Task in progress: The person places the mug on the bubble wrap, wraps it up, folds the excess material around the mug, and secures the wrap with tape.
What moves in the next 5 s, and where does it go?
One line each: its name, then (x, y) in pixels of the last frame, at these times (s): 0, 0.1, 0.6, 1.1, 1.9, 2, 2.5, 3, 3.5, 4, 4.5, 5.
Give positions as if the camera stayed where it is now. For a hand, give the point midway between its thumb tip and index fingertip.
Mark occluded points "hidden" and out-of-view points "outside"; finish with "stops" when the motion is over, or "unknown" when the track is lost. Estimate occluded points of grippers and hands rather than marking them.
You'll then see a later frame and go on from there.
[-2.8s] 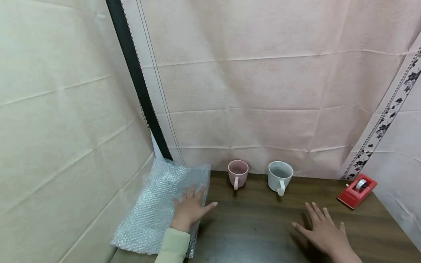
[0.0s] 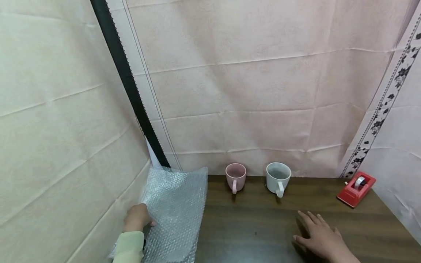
bubble wrap sheet: (167, 217) (167, 217) (168, 217) (173, 214) (175, 215) (177, 215) (183, 217) (188, 217) (185, 221) (186, 220) stops
left hand: (148, 223) (148, 223) (147, 221) (145, 209) (141, 209) (141, 208) (149, 206) (157, 202) (138, 235) unknown
right hand: (293, 227) (294, 228) (293, 229) (294, 229) (292, 229) (292, 228) (291, 228) (290, 228) (289, 228) (290, 229) (271, 218) (242, 199)

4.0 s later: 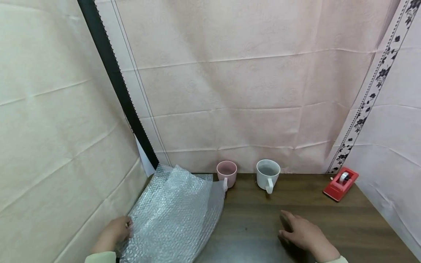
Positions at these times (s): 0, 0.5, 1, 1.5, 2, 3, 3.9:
bubble wrap sheet: (178, 218) (179, 216) (180, 216) (181, 214) (181, 214) (196, 226) (226, 233)
bubble wrap sheet: (160, 206) (163, 208) (164, 208) (165, 206) (164, 206) (165, 211) (158, 219)
right hand: (278, 223) (261, 213) (233, 196) (225, 198) (224, 190) (249, 227) (270, 215)

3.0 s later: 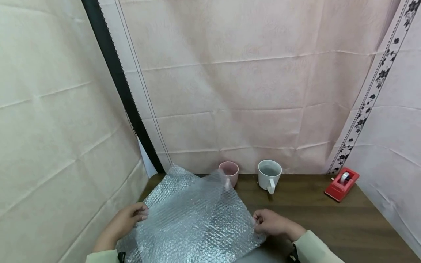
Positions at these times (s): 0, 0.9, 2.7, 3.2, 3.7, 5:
bubble wrap sheet: (199, 226) (229, 234) (255, 229) stops
bubble wrap sheet: (168, 212) (159, 219) stops
left hand: (146, 216) (186, 211) (171, 218) (213, 226) stops
right hand: (253, 227) (273, 215) (299, 230) (303, 230) unknown

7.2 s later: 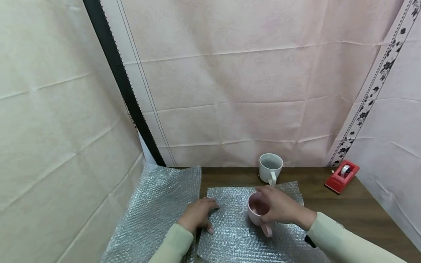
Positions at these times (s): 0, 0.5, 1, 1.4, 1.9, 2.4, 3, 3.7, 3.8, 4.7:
bubble wrap sheet: (257, 224) (257, 224) (257, 224) (257, 224) (257, 225) (256, 227) (254, 227) (254, 227) (253, 227) (274, 223)
left hand: (215, 219) (215, 219) (216, 217) (216, 217) (214, 218) (222, 216) (227, 227) (199, 223) (201, 228) (242, 186)
right hand: (256, 204) (256, 205) (262, 188) (297, 187) (292, 195) (272, 194) (266, 198) stops

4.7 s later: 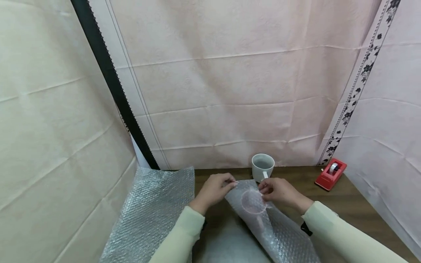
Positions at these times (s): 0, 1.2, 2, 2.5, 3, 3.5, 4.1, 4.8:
left hand: (235, 186) (246, 188) (220, 182) (222, 178) (239, 181) (260, 194) (265, 203) (251, 203)

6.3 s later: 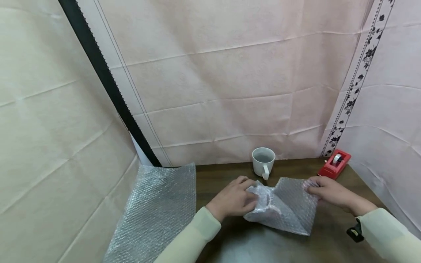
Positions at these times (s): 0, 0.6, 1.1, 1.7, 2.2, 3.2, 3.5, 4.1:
bubble wrap sheet: (282, 207) (274, 202) (268, 202) (262, 201) (261, 200) (267, 203) (273, 200) (304, 193)
pink mug: (262, 204) (262, 202) (264, 202) (261, 201) (260, 200) (267, 201) (273, 198) (304, 193)
left hand: (255, 200) (254, 204) (260, 203) (258, 200) (256, 195) (260, 203) (268, 201) (298, 192)
right hand: (304, 190) (279, 175) (263, 184) (262, 201) (262, 207) (273, 212) (282, 209) (309, 203)

